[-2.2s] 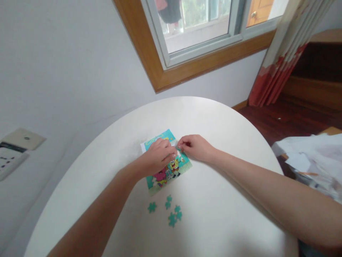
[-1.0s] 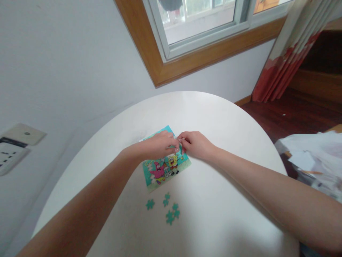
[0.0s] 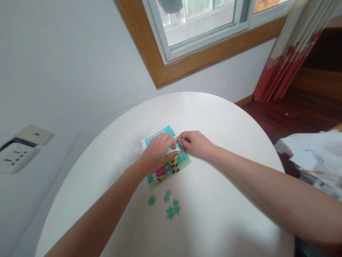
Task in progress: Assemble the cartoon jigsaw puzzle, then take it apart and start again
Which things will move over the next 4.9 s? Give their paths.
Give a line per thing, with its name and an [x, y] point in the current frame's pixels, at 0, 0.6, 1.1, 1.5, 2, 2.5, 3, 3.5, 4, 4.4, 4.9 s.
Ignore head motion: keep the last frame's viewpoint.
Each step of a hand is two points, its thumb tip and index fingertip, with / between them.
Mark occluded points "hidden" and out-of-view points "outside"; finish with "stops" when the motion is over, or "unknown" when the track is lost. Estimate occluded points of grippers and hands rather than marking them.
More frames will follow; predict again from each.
turquoise jigsaw piece: [176, 206] [176, 206] [176, 206] [176, 206] [176, 207] [178, 189] [179, 189] [169, 190] [158, 186] [167, 166] [172, 150]
turquoise jigsaw piece: [170, 212] [170, 212] [170, 212] [170, 212] [170, 212] [163, 200] [160, 205] stops
left hand: [178, 150]/[174, 149] [144, 178]/[149, 174] [137, 173]/[143, 173] [147, 183]/[154, 182] [175, 222]/[165, 208] [168, 201]/[165, 190] [167, 201]/[165, 190] [167, 200]/[167, 191] [152, 187]/[156, 192] [150, 184]/[156, 185] [161, 191]/[167, 179]
right hand: [180, 141]/[177, 145] [177, 147]/[181, 154] [176, 151]/[184, 157] [177, 150]/[186, 156] [181, 208]/[170, 206] [181, 189]/[177, 192] [184, 191]/[177, 190] [172, 194]/[171, 191] [158, 191]/[157, 188] [168, 167]/[161, 168] [171, 150]/[174, 152]

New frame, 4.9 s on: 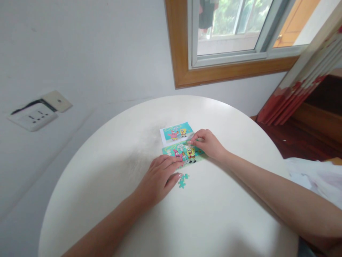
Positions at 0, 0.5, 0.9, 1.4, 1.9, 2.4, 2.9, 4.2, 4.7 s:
left hand: [178, 174]/[184, 166] [178, 174]/[184, 166] [179, 173]/[184, 165] [178, 174]/[184, 166] [178, 174]/[184, 166] [178, 174]/[184, 166] [164, 162]/[170, 156] [164, 165]/[169, 162] [175, 176]/[179, 172]
right hand: [190, 142]/[191, 144] [190, 142]/[190, 144] [188, 143]/[186, 143] [194, 143]/[188, 141] [195, 152]/[192, 148] [202, 150]/[193, 150] [206, 158]/[202, 148] [195, 172]/[188, 171] [191, 175]/[186, 177]

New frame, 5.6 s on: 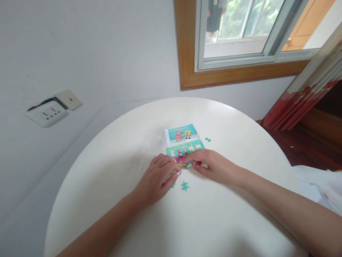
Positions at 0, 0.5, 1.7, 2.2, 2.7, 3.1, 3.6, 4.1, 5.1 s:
turquoise jigsaw piece: [189, 166] [202, 141] [176, 142] [173, 146] [170, 151] [175, 148] stops
left hand: [177, 172]/[179, 174] [173, 168]/[176, 168] [165, 163]/[171, 157] [163, 158]/[167, 153] [166, 148]/[166, 150] [171, 148]/[167, 150] [171, 149]/[169, 150] [171, 150]/[169, 150] [161, 146]/[163, 143]
right hand: [195, 166]/[186, 168] [201, 141]/[202, 140] [179, 143]/[178, 145] [175, 147]/[174, 146] [174, 154]/[170, 151] [183, 150]/[179, 156] [183, 150]/[180, 157] [182, 150]/[177, 155] [182, 151]/[173, 153]

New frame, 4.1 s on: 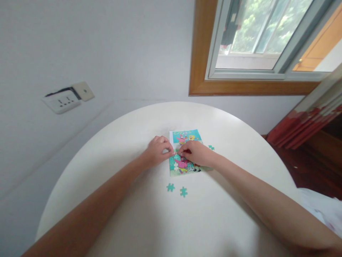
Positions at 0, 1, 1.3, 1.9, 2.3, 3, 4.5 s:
turquoise jigsaw piece: [183, 191] [183, 191] [183, 191] [184, 192] [187, 190] [187, 190] [187, 185]
left hand: [173, 153]/[172, 153] [165, 147]/[167, 145] [166, 151]/[169, 149] stops
right hand: [185, 154]/[179, 158] [185, 155]/[176, 156] [185, 171]/[180, 179] [185, 198]/[184, 190] [191, 193]/[182, 181] [190, 195]/[186, 186] [188, 187]/[188, 183]

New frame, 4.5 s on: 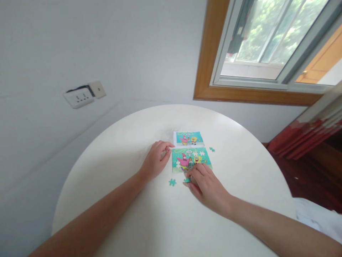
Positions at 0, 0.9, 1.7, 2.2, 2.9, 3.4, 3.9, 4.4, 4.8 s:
turquoise jigsaw piece: [212, 149] [212, 149] [210, 148] [212, 148] [214, 150] [195, 151] [177, 161] stops
left hand: [169, 150]/[173, 147] [169, 150]/[174, 148] [168, 150]/[173, 148] [169, 151]/[174, 150] [169, 151]/[174, 150] [173, 157]/[176, 155] [172, 165]/[177, 158] [175, 170]/[177, 159] [176, 170]/[177, 159]
right hand: [188, 183]/[188, 179] [172, 191]/[174, 179] [211, 149]/[210, 149] [214, 148]/[212, 148] [212, 151]/[216, 150] [194, 151]/[196, 152] [176, 162]/[181, 164] [174, 164]/[179, 164] [176, 158]/[178, 158]

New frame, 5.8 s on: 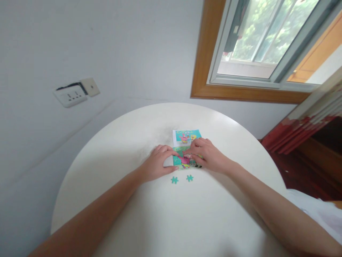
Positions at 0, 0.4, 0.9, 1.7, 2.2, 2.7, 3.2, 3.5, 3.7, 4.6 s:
turquoise jigsaw piece: [190, 178] [190, 178] [190, 177] [190, 178] [191, 177] [199, 159] [198, 143] [198, 142] [198, 141] [196, 147]
left hand: [178, 168]/[179, 156] [178, 168]/[179, 156] [177, 167]/[179, 156] [176, 167]/[178, 156] [177, 167]/[179, 156] [176, 167]/[178, 156] [186, 156]/[192, 153] [191, 153]/[193, 152] [191, 156]/[191, 153] [192, 157]/[191, 152]
right hand: [191, 156]/[184, 156] [191, 183]/[189, 172] [189, 180]/[192, 177] [190, 181]/[192, 177] [191, 181]/[192, 178] [202, 160]/[199, 158] [200, 145]/[201, 146] [199, 141]/[201, 144] [200, 142]/[200, 144] [197, 146]/[195, 148]

